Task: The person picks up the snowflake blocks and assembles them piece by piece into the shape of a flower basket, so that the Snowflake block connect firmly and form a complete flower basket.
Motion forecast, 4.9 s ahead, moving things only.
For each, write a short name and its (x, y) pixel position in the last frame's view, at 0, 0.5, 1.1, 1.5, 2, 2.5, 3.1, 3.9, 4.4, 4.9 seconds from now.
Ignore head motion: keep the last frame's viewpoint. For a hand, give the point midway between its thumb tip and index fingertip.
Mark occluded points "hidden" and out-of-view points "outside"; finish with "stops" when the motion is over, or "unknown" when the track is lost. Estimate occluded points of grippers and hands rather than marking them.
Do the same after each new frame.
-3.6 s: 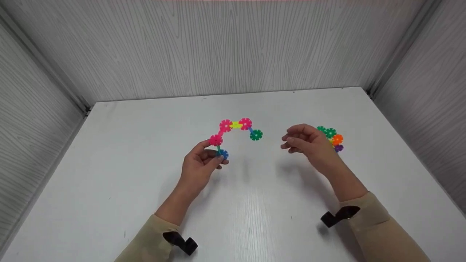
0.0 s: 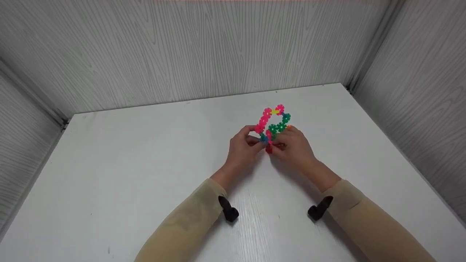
snowflake block arch handle: (273, 116) (272, 116) (271, 117) (264, 121) (249, 122) (246, 122) (245, 123) (241, 122) (237, 122) (237, 121)
multicolored snowflake block basket: (278, 141) (277, 140) (276, 141) (267, 145) (251, 150) (248, 149) (247, 149) (242, 146) (238, 145) (238, 145)
left hand: (261, 132) (260, 134) (260, 136) (250, 136) (230, 130) (229, 128) (227, 130) (250, 145) (246, 144) (247, 143)
right hand: (267, 143) (263, 142) (260, 143) (254, 147) (271, 131) (262, 130) (262, 132) (258, 135) (253, 136) (251, 137)

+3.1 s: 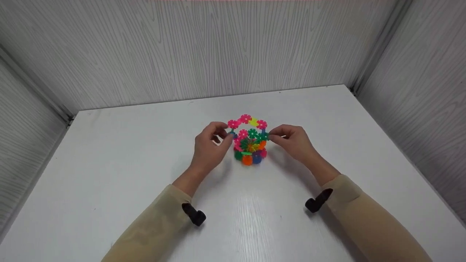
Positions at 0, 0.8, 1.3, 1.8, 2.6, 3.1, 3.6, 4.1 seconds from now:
snowflake block arch handle: (249, 123) (244, 122) (241, 121) (240, 121) (241, 121) (240, 123) (237, 125) (236, 127)
multicolored snowflake block basket: (250, 149) (245, 145) (241, 145) (241, 145) (240, 145) (238, 145) (236, 148) (236, 151)
left hand: (231, 129) (253, 145) (249, 144) (250, 142) (251, 142) (250, 144) (221, 135) (214, 133)
right hand: (265, 132) (261, 136) (256, 136) (255, 137) stops

